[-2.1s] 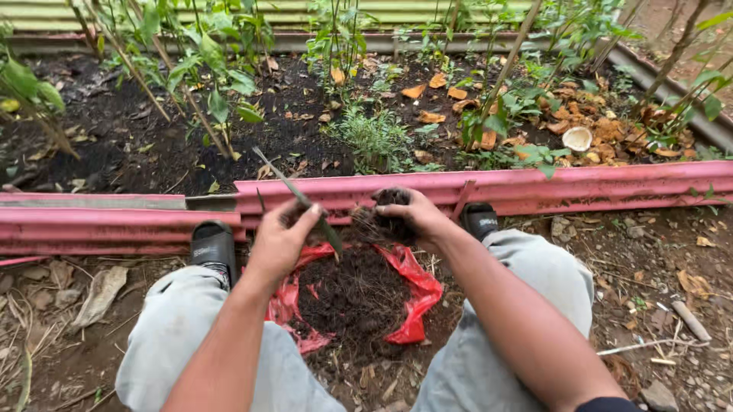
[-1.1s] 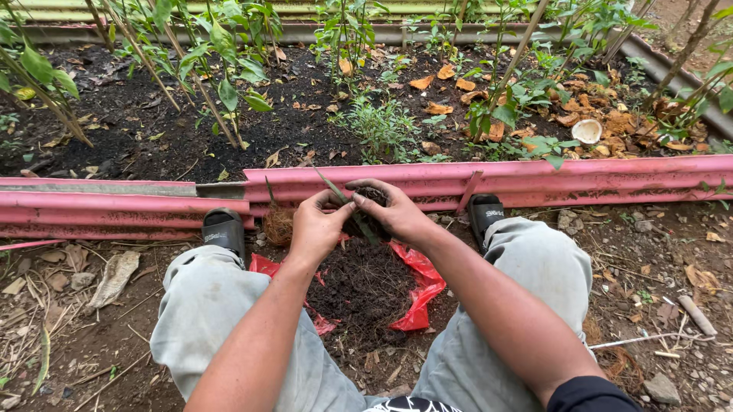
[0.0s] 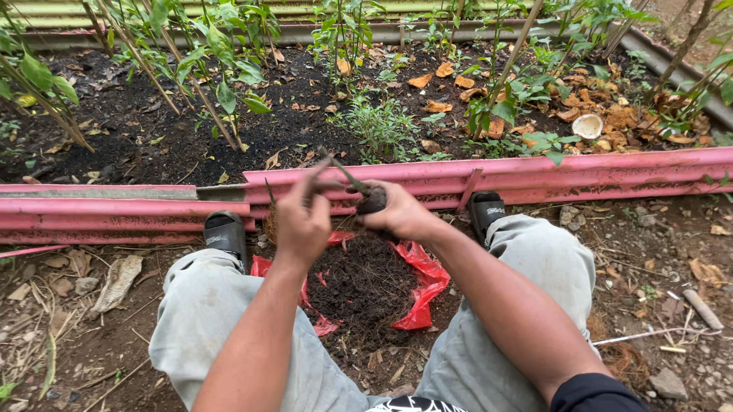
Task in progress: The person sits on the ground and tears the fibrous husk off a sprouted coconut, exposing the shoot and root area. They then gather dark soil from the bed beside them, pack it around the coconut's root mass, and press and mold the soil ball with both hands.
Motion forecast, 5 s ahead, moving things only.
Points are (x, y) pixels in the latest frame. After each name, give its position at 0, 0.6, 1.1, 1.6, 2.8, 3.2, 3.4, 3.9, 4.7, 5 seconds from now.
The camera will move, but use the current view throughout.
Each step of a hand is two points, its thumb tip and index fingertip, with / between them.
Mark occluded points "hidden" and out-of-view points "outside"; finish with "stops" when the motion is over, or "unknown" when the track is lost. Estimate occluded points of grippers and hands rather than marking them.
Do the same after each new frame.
green shoot with soil root ball: (370, 199) (388, 201) (392, 204) (350, 210) (346, 229) (360, 220) (349, 208) (327, 206) (354, 229) (376, 211)
left hand: (317, 199)/(327, 169) (329, 193)/(339, 183) (343, 196)/(353, 192) (362, 195)/(344, 165) (336, 191)/(351, 194) (367, 198)/(362, 162) (358, 190)/(317, 140) (335, 190)/(336, 183) (326, 209)/(292, 170) (330, 212)/(330, 174)
right hand: (359, 220)/(350, 196) (383, 176)/(372, 164) (374, 183)/(376, 182) (369, 188)/(346, 169) (349, 248)/(349, 182) (385, 184)/(355, 158) (357, 200)/(343, 185) (355, 205)/(341, 192) (361, 194)/(328, 213) (396, 161)/(364, 192)

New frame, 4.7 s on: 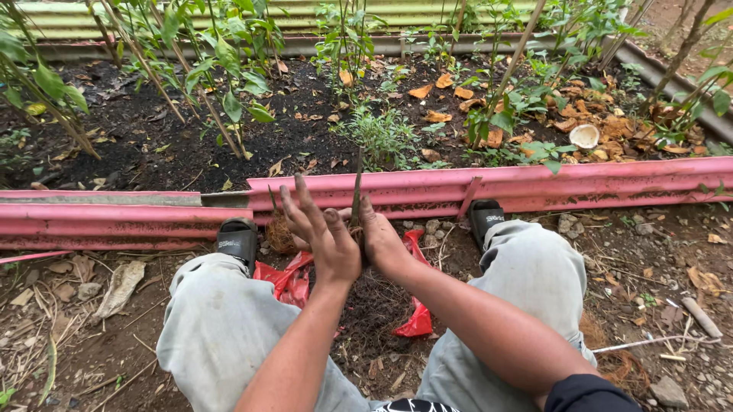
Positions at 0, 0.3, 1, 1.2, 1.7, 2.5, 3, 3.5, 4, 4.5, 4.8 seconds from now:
green shoot with soil root ball: (356, 235) (378, 217) (345, 224) (363, 234) (360, 252) (347, 234) (352, 223) (362, 228) (354, 232) (339, 236) (354, 234)
left hand: (330, 214)/(296, 177) (333, 217)/(333, 181) (364, 216)/(363, 214) (384, 242)/(349, 198) (356, 250)/(363, 231) (349, 221)/(357, 211) (372, 226)/(358, 204) (383, 235)/(374, 213) (340, 206)/(350, 197) (318, 201)/(333, 208) (351, 211)/(365, 206)
right hand: (363, 201)/(330, 219) (397, 169)/(366, 198) (387, 178)/(368, 170) (374, 219)/(354, 204) (373, 226)/(367, 216) (593, 125)/(659, 111) (376, 220)/(365, 199) (387, 219)/(374, 212) (554, 103)/(561, 113) (360, 225)/(358, 187) (360, 220)/(347, 198)

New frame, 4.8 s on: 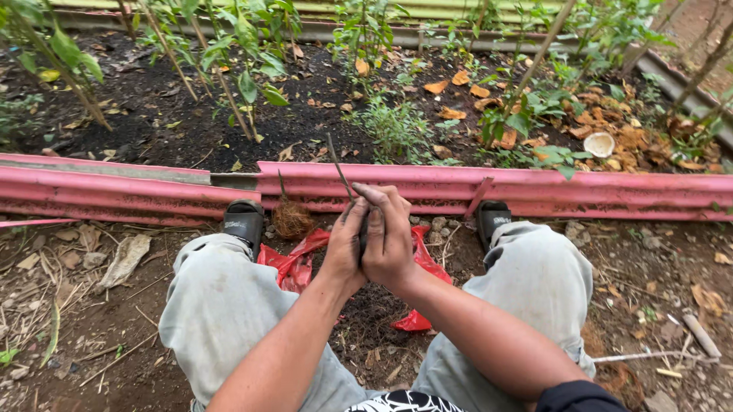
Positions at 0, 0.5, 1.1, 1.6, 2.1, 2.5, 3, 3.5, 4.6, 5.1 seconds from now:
green shoot with soil root ball: (362, 224) (361, 231) (358, 229) (358, 220) (355, 218) (354, 226) (355, 226) (352, 235) (353, 238) (359, 197)
left hand: (360, 201)/(374, 197) (337, 201)/(363, 209) (337, 200)/(325, 171) (347, 198)/(357, 182) (364, 207)/(367, 197) (340, 198)/(323, 175) (333, 195)/(357, 198) (321, 201)/(348, 177) (340, 212)/(323, 171) (353, 205)/(346, 177)
right hand: (370, 210)/(358, 188) (397, 182)/(372, 164) (367, 204)/(351, 186) (362, 204)/(361, 170) (394, 174)/(371, 158) (358, 207)/(346, 206) (384, 179)/(376, 158) (347, 217)/(337, 193) (365, 206)/(334, 203) (384, 190)/(364, 168)

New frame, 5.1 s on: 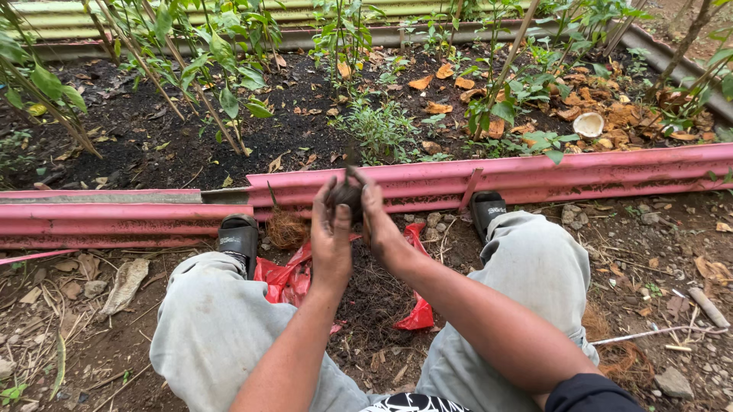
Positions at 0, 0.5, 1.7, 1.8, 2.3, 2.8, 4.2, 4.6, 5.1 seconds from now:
green shoot with soil root ball: (346, 200) (361, 231) (327, 227) (320, 227) (328, 214) (317, 219) (297, 216) (297, 220) (308, 227)
clump of dark soil: hidden hidden hidden hidden hidden hidden hidden (380, 248) (383, 216)
left hand: (340, 209)/(332, 182) (366, 236)/(337, 188) (325, 204)/(325, 206) (326, 206)/(320, 206) (320, 210)/(321, 196) (333, 213)/(326, 200) (288, 195)/(300, 190) (286, 200)/(298, 194) (290, 204)/(306, 198)
right hand: (370, 191)/(349, 171) (379, 183)/(344, 173) (362, 177)/(353, 165) (350, 190)/(352, 178) (363, 337)/(351, 292) (344, 317)/(348, 269) (348, 297)/(334, 290) (355, 217)/(354, 237) (363, 188)/(357, 197)

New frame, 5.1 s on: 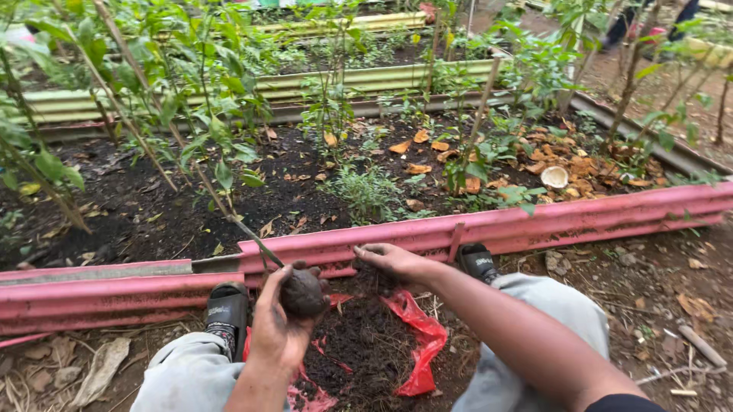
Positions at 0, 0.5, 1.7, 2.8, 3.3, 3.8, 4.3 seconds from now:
green shoot with soil root ball: (301, 291) (297, 282) (320, 283) (334, 281) (354, 300) (350, 288) (344, 290)
clump of dark soil: (373, 275) (359, 273) (365, 258) hidden hidden hidden hidden
left hand: (283, 269)/(298, 262) (288, 265)/(287, 258) (299, 264)/(315, 259) (313, 263)/(330, 270) (326, 277)/(350, 280) (317, 281)/(315, 242) (354, 272)/(356, 274)
right hand: (353, 249)/(347, 257) (344, 268)/(338, 249) (350, 255)/(348, 239) (338, 285)/(339, 247) (363, 255)/(340, 247) (354, 250)/(335, 265) (377, 242)/(362, 227)

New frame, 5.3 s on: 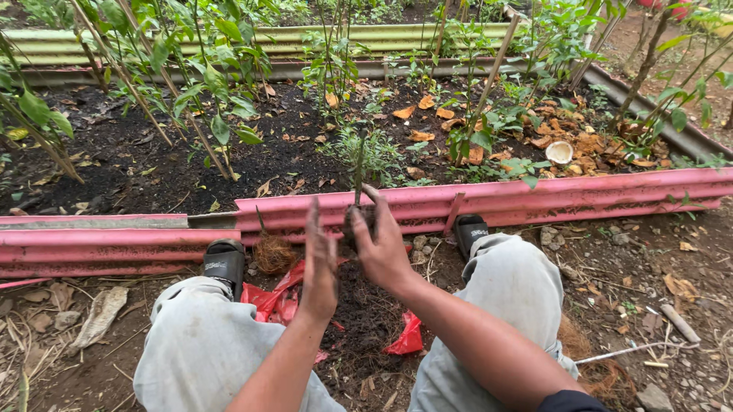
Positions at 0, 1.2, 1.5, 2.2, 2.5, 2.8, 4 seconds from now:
green shoot with soil root ball: (359, 224) (346, 254) (338, 245) (347, 255) (345, 240) (315, 238) (313, 242)
left hand: (316, 237)/(312, 199) (341, 241)/(300, 206) (324, 233)/(331, 215) (348, 252)/(295, 205) (332, 237)/(317, 208) (328, 225)/(319, 222) (324, 230)/(314, 222)
right hand: (356, 217)/(365, 191) (341, 227)/(331, 239) (343, 240)/(334, 216) (354, 212)/(324, 233) (350, 226)/(343, 213) (363, 223)/(340, 199) (368, 213)/(346, 192)

